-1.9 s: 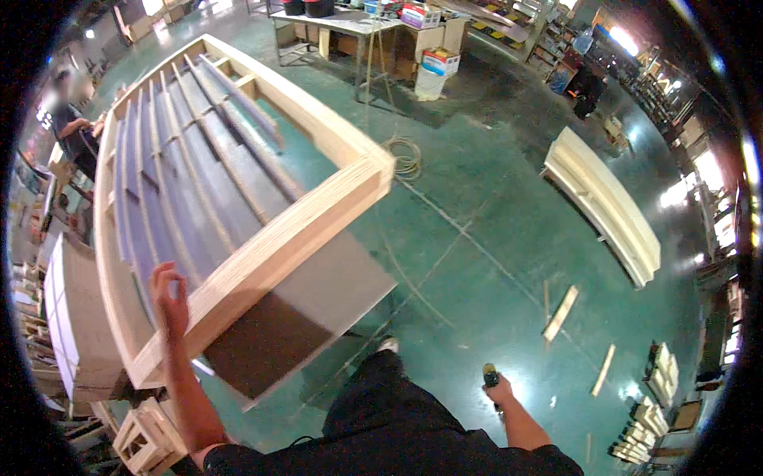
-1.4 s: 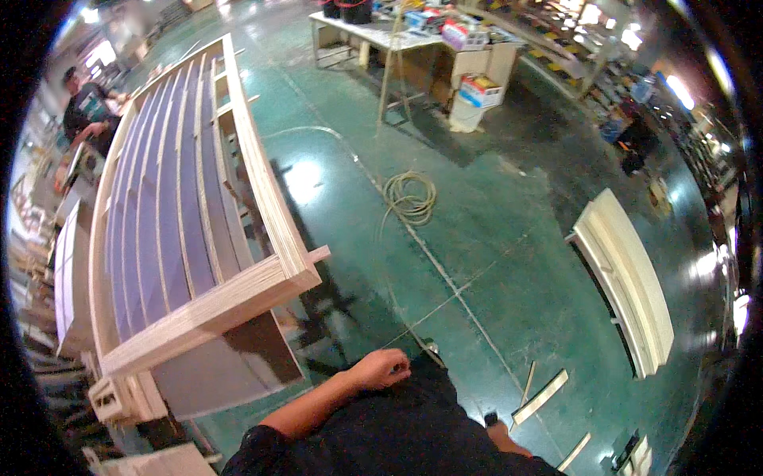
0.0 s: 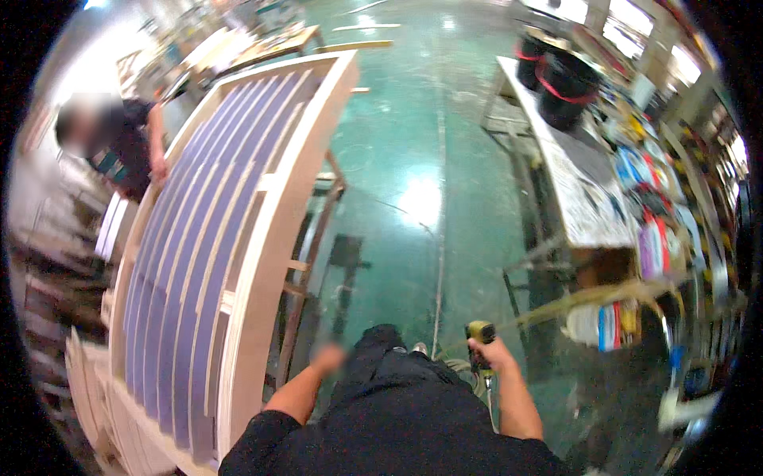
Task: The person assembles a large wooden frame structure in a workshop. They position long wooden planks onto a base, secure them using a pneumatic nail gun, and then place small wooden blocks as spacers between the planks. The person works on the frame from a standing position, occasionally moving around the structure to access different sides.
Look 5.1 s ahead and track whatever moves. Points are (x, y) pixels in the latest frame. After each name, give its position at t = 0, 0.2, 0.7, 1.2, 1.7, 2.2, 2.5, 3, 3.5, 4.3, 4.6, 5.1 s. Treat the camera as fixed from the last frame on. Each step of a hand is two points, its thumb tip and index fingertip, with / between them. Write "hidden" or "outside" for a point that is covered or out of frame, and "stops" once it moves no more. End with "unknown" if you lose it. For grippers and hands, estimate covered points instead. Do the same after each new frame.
yellow pneumatic nail gun: (480, 336) (507, 254) (567, 190) (577, 184) (578, 163) (578, 163) (578, 163) (578, 163) hidden hidden hidden hidden
small plywood block: hidden hidden hidden hidden hidden (567, 87) (570, 93) (572, 75) (466, 80) (273, 254) (216, 286) (233, 297)
small plywood block: hidden hidden hidden (577, 84) (577, 84) (571, 83) (574, 90) (577, 71) (479, 77) (281, 139) (254, 170) (267, 182)
left hand: (346, 354)/(344, 357) (367, 332)/(367, 335) (395, 192)/(394, 196) (434, 158)/(430, 164) (463, 125)/(462, 128) (460, 114)/(458, 116) (459, 116)/(457, 118) (452, 131)/(452, 134) (455, 94)/(466, 94) (292, 247)/(265, 264) (226, 284)/(206, 297) (242, 299)/(220, 308)
right hand: (470, 343)/(473, 339) (503, 250)/(505, 251) (563, 201)/(572, 200) (569, 194)/(581, 192) (563, 75)/(565, 66) (568, 85)/(574, 86) (571, 92)/(578, 94) (578, 77)/(583, 76) (494, 84)/(477, 80) (292, 148)/(272, 147) (266, 179)/(252, 172) (280, 187)/(266, 170)

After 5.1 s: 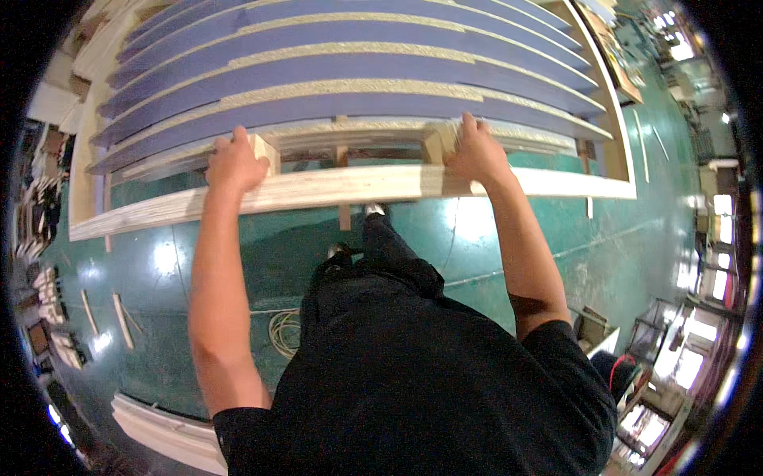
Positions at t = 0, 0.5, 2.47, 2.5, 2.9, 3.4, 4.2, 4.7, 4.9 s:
yellow pneumatic nail gun: hidden hidden (541, 400) (542, 406) (483, 312) (358, 218) (267, 161) (275, 161) (288, 159)
small plywood block: (258, 152) (269, 146) (261, 156) (261, 156) (261, 156) (276, 152) (278, 147) (291, 143) (295, 142)
small plywood block: (454, 140) (463, 149) (477, 153) stops
left hand: (264, 162)/(239, 132) (270, 151)/(249, 119) (230, 155)/(220, 131) (236, 157)/(227, 128) (246, 221)/(256, 154) (263, 211)/(282, 155) stops
right hand: (451, 155)/(473, 119) (441, 157)/(469, 123) (533, 402)/(531, 401) (537, 401)/(535, 400) (485, 317)/(488, 312) (389, 254)/(386, 205) (299, 184)/(299, 164) (302, 186)/(310, 165) (317, 186)/(325, 163)

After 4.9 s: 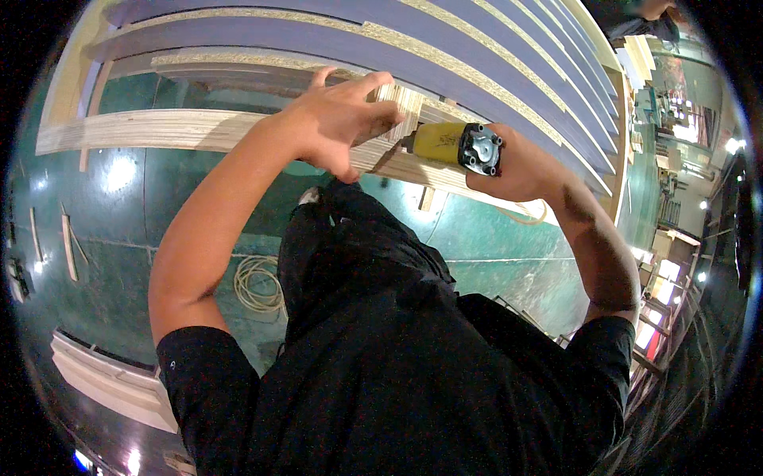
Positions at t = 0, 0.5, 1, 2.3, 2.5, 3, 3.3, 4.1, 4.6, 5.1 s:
yellow pneumatic nail gun: (454, 145) (523, 203) (555, 210) (562, 216) (561, 209) (563, 208) (566, 211) (469, 303) (403, 343) (450, 380)
small plywood block: (387, 100) (350, 109) (257, 123) (257, 123) (257, 123) (257, 123) (257, 123) hidden hidden hidden
small plywood block: (553, 185) (553, 185) (553, 185) (540, 184) (543, 176) (539, 179) (540, 180) (538, 178) (525, 161) hidden
left hand: (346, 175)/(390, 114) (370, 140)/(387, 86) (460, 178)/(470, 121) (509, 219)/(537, 175) (509, 219)/(540, 175) (508, 217)/(538, 173) (509, 220)/(539, 172) (529, 192)/(531, 187) (518, 173)/(519, 165) (490, 118)/(507, 98)
right hand: (468, 184)/(466, 157) (531, 234)/(524, 203) (559, 229)/(556, 206) (570, 234)/(562, 211) (570, 227)/(560, 205) (571, 231)/(559, 196) (574, 234)/(563, 202) (462, 311)/(467, 302) (396, 345)/(394, 344) (445, 378)/(449, 381)

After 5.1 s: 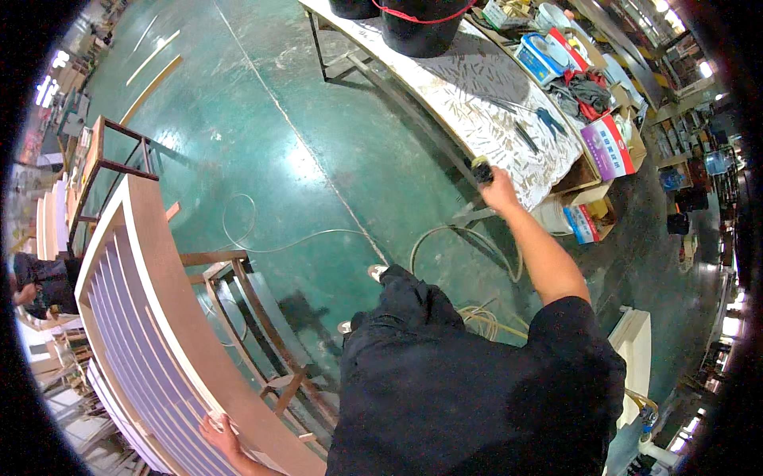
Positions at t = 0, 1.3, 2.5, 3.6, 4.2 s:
left hand: (224, 421)/(207, 418) (291, 475)/outside (286, 471)/outside stops
right hand: (480, 186)/(484, 168) (230, 297)/(207, 304) (203, 381)/(191, 381) stops

